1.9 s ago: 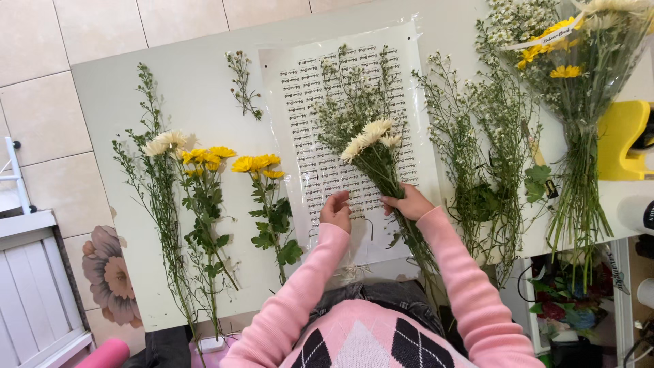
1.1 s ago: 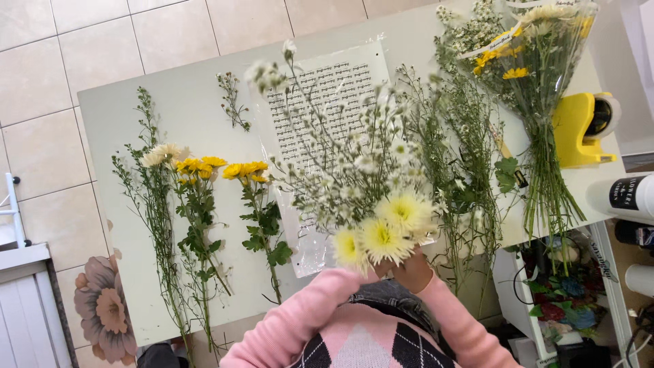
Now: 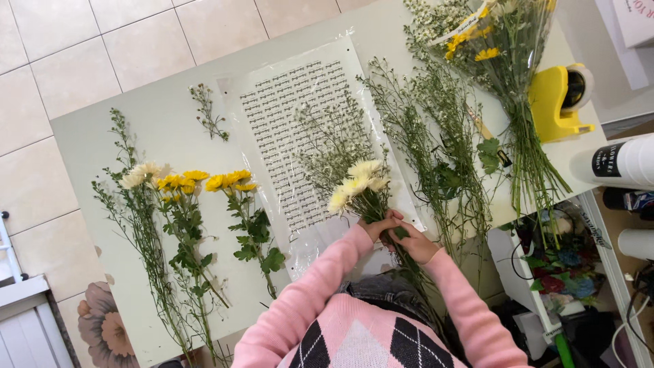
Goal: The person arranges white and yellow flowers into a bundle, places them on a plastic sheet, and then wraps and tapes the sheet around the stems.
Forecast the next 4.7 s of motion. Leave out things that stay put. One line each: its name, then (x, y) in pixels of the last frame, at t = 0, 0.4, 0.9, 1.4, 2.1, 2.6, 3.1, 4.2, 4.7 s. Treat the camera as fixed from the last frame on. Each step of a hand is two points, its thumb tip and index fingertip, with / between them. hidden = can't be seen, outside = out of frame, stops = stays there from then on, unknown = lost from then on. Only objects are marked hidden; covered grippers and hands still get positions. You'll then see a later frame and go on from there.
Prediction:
white chrysanthemum bouquet with filler: (366, 199) (386, 228) (362, 205) (333, 178) (329, 176) (330, 163) (318, 165) (329, 168) (327, 164)
left hand: (401, 223)/(403, 218) (397, 218)/(414, 216) (399, 217)/(391, 217) (358, 183)/(368, 186) (359, 180)/(355, 190) (359, 193)/(363, 190) (343, 178)/(348, 184) (354, 186)/(358, 193) (348, 183)/(355, 188)
right hand: (399, 236)/(394, 219) (408, 254)/(400, 256) (387, 233)/(383, 229) (351, 205)/(350, 205) (358, 216)/(362, 222) (354, 201)/(357, 206) (380, 212)/(384, 217) (359, 207)/(361, 198) (357, 221)/(371, 209)

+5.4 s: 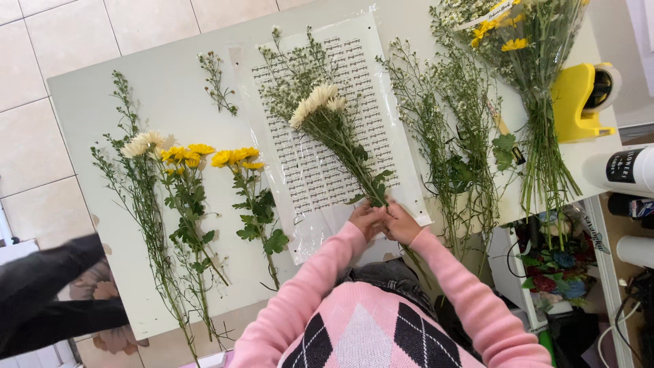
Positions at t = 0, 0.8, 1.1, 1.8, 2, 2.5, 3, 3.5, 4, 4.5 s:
white chrysanthemum bouquet with filler: (339, 139) (331, 131) (309, 116) (295, 116) (292, 113) (275, 110) (296, 118) (314, 141) (326, 136) (323, 137)
left hand: (390, 206)/(386, 200) (357, 157)/(359, 172) (339, 136)/(340, 157) (326, 139)/(333, 152) (321, 139)/(329, 152) (307, 127)/(317, 141) (330, 143)/(332, 167) (344, 167)/(348, 181) (353, 175)/(356, 159) (346, 166)/(350, 164)
right hand: (377, 202)/(379, 220) (372, 209)/(376, 225) (396, 204)/(382, 226) (366, 200)/(363, 188) (370, 197)/(371, 200) (419, 180)/(444, 165) (355, 214)/(368, 225) (379, 226)/(375, 242) (389, 214)/(391, 235) (383, 221)/(389, 241)

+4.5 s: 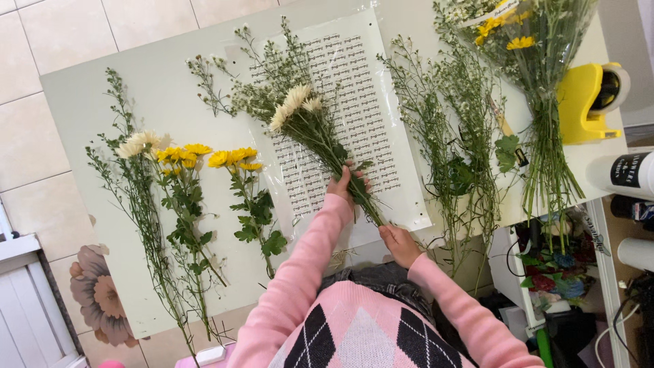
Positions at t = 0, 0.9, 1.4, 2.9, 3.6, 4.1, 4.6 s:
white chrysanthemum bouquet with filler: (321, 139) (321, 149) (321, 160) (319, 164) (200, 237) stops
long green filler stem with tiny buds: (144, 202) (144, 202) (144, 202) (104, 231) (211, 209) (232, 203) (243, 194)
small green side sprig: hidden hidden hidden hidden hidden (184, 196) (98, 226)
left hand: (345, 168)/(349, 166) (356, 173)/(362, 178) (399, 188)/(385, 184) (118, 260)/(128, 257) (211, 244)/(205, 236) (198, 248)/(192, 235) (117, 254)/(125, 248)
right hand: (381, 224)/(387, 244) (384, 226)/(390, 213) (346, 185)/(355, 183) (351, 187)/(359, 192) (194, 228)/(201, 218) (216, 219)/(215, 211) (231, 205)/(230, 203)

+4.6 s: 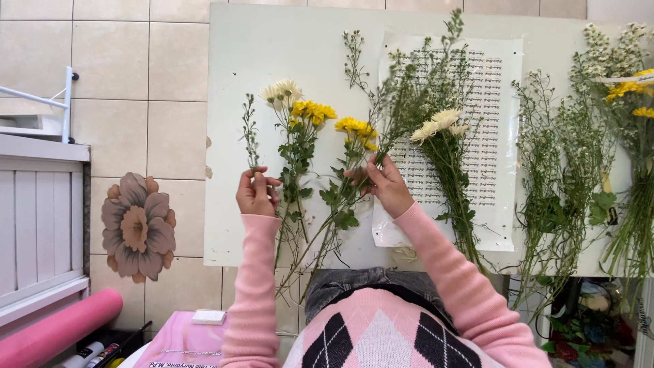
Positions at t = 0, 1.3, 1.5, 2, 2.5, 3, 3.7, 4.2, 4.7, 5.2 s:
long green filler stem with tiny buds: (378, 158) (394, 163) (417, 160) (505, 158) (509, 159) (499, 156) (499, 151) (517, 159) (561, 169) (540, 170)
left hand: (256, 173)/(264, 171) (309, 202)/(315, 207) (342, 222)/(350, 220) (245, 210)/(258, 222) (295, 216)/(270, 198) (371, 221)/(372, 213) (344, 217)/(347, 213) (284, 204)/(291, 202) (284, 219)/(244, 196) (367, 222)/(365, 209)
right hand: (370, 164)/(369, 162) (403, 161)/(381, 163) (395, 169)/(392, 178) (511, 160)/(486, 183) (510, 157)/(484, 177) (481, 160)/(473, 158) (489, 156)/(472, 153) (534, 161)/(503, 160) (582, 169)/(545, 166) (546, 180)/(510, 178)

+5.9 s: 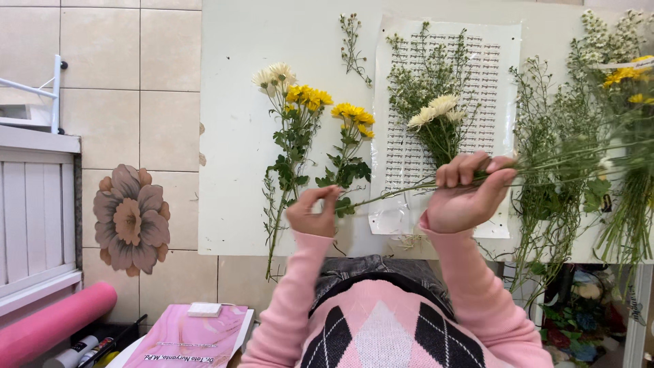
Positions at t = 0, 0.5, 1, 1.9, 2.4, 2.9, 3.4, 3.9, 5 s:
white chrysanthemum bouquet with filler: (443, 143) (443, 143) (443, 143) (443, 143) (443, 143) (456, 142) (441, 150) (455, 156) (450, 167)
long green filler stem with tiny buds: (516, 167) (540, 130) (351, 158) (419, 219) (561, 193) (550, 185) (540, 172) (489, 154) hidden
left hand: (337, 188)/(336, 192) (285, 200)/(271, 180) (379, 171)/(364, 113) (423, 221)/(417, 165) (420, 183)/(402, 173) (469, 180)/(425, 160) (459, 183)/(435, 179) (469, 190)/(478, 200) (466, 196)/(444, 189)
right hand: (516, 173)/(492, 170) (560, 155)/(506, 141) (421, 217)/(418, 239) (425, 256)/(432, 252) (540, 232)/(530, 224) (539, 225)/(533, 229) (551, 212)/(531, 214) (495, 179)/(485, 173) (455, 196)/(447, 183)

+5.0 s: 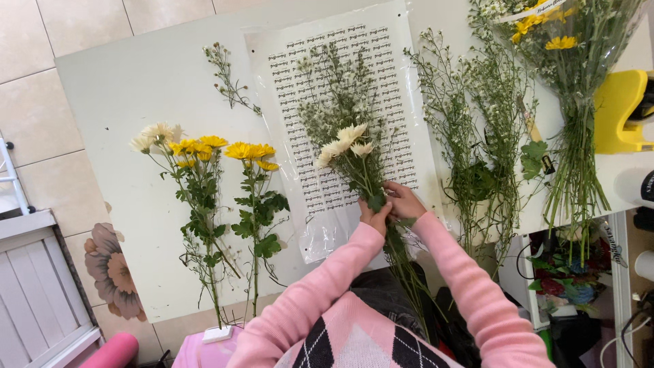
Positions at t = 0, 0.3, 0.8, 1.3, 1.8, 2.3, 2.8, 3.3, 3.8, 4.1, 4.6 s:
white chrysanthemum bouquet with filler: (366, 178) (364, 180) (368, 184) (378, 178) (386, 213) (383, 217) (368, 171) (362, 183) (354, 175) (359, 166) (351, 165)
left hand: (392, 202)/(375, 194) (378, 204)/(375, 196) (392, 210)/(369, 204) (394, 225)/(371, 197) (390, 235)/(393, 245) (380, 236)/(365, 213) (374, 193)/(347, 186) (391, 187)/(375, 194) (377, 175)/(375, 190) (369, 162)/(384, 174) (379, 185)/(378, 207)
right hand: (385, 201)/(376, 188) (389, 195)/(384, 188) (390, 196)/(386, 186) (385, 206)/(381, 196) (396, 251)/(390, 240) (390, 263)/(388, 247) (374, 203)/(371, 194) (368, 219)/(363, 210) (375, 238)/(385, 209) (375, 227)/(381, 237) (366, 231)/(374, 219)

